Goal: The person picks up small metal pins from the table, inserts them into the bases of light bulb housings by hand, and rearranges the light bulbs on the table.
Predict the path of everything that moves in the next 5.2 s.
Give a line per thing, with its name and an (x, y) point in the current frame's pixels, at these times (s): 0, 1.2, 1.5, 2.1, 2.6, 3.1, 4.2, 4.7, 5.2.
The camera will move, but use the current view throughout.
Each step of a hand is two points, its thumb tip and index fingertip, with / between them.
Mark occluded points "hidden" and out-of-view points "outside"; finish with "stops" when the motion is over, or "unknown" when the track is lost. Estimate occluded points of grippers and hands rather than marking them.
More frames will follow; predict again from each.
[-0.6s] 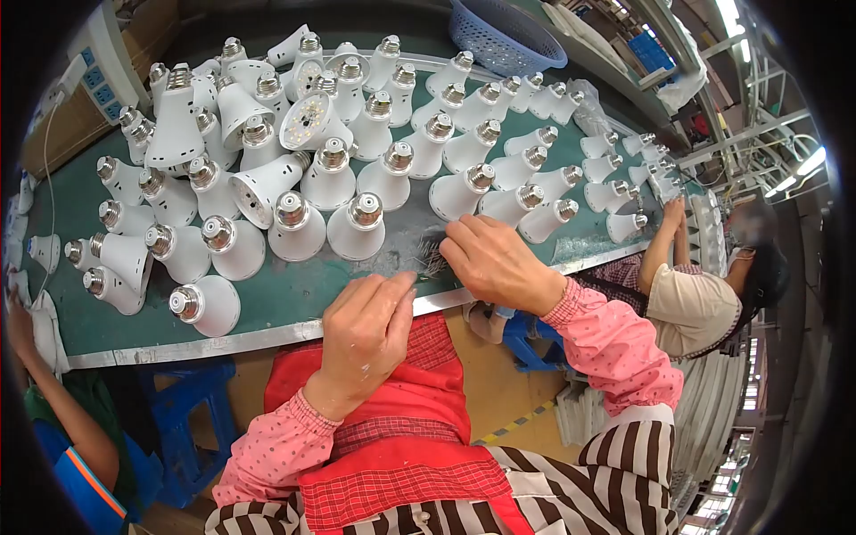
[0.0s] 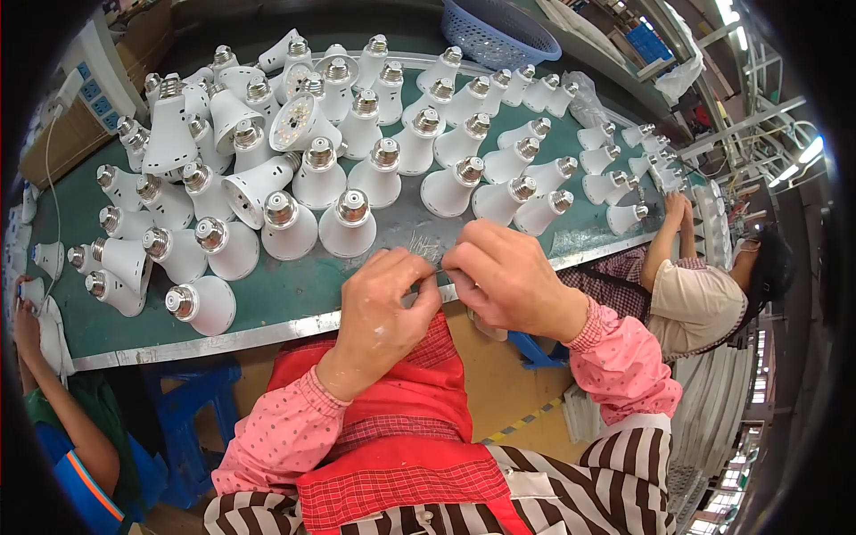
small metal pin: (440, 272) (433, 283) (418, 293) (412, 310) (414, 302) (411, 298) (362, 195) (352, 188) (342, 195)
left hand: (427, 279)/(428, 274) (399, 305)/(395, 311) (406, 304)/(408, 305) (402, 315)/(397, 324) (408, 312)/(405, 322) (405, 309)/(409, 319) (356, 243)/(322, 183) (356, 235)/(331, 184) (355, 237)/(332, 188)
right hand: (460, 277)/(463, 266) (453, 287)/(451, 281) (438, 294)/(436, 290) (431, 330)/(435, 319) (434, 306)/(426, 301) (421, 306)/(424, 296) (376, 201)/(374, 192) (367, 196)/(363, 184) (369, 209)/(354, 187)

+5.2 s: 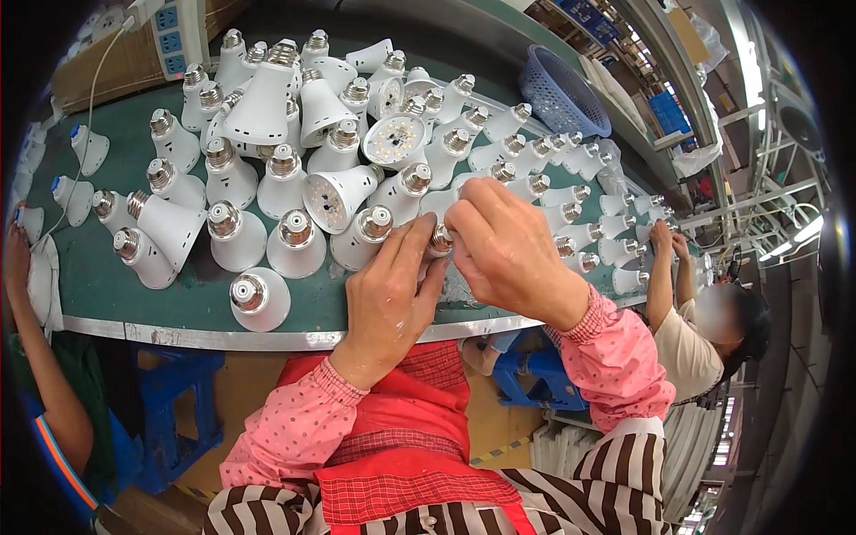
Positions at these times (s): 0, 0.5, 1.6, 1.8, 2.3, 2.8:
small metal pin: hidden hidden hidden hidden (465, 290) (458, 310)
left hand: (436, 265)/(429, 216) (435, 261)/(432, 215) (436, 258)/(432, 214) (431, 262)/(428, 212) (465, 307)/(462, 294) (451, 321)/(448, 328)
right hand: (465, 245)/(463, 225) (455, 229)/(460, 225) (475, 277)/(477, 265) (463, 294)/(462, 287) (473, 283)/(467, 279) (469, 311)/(472, 304)

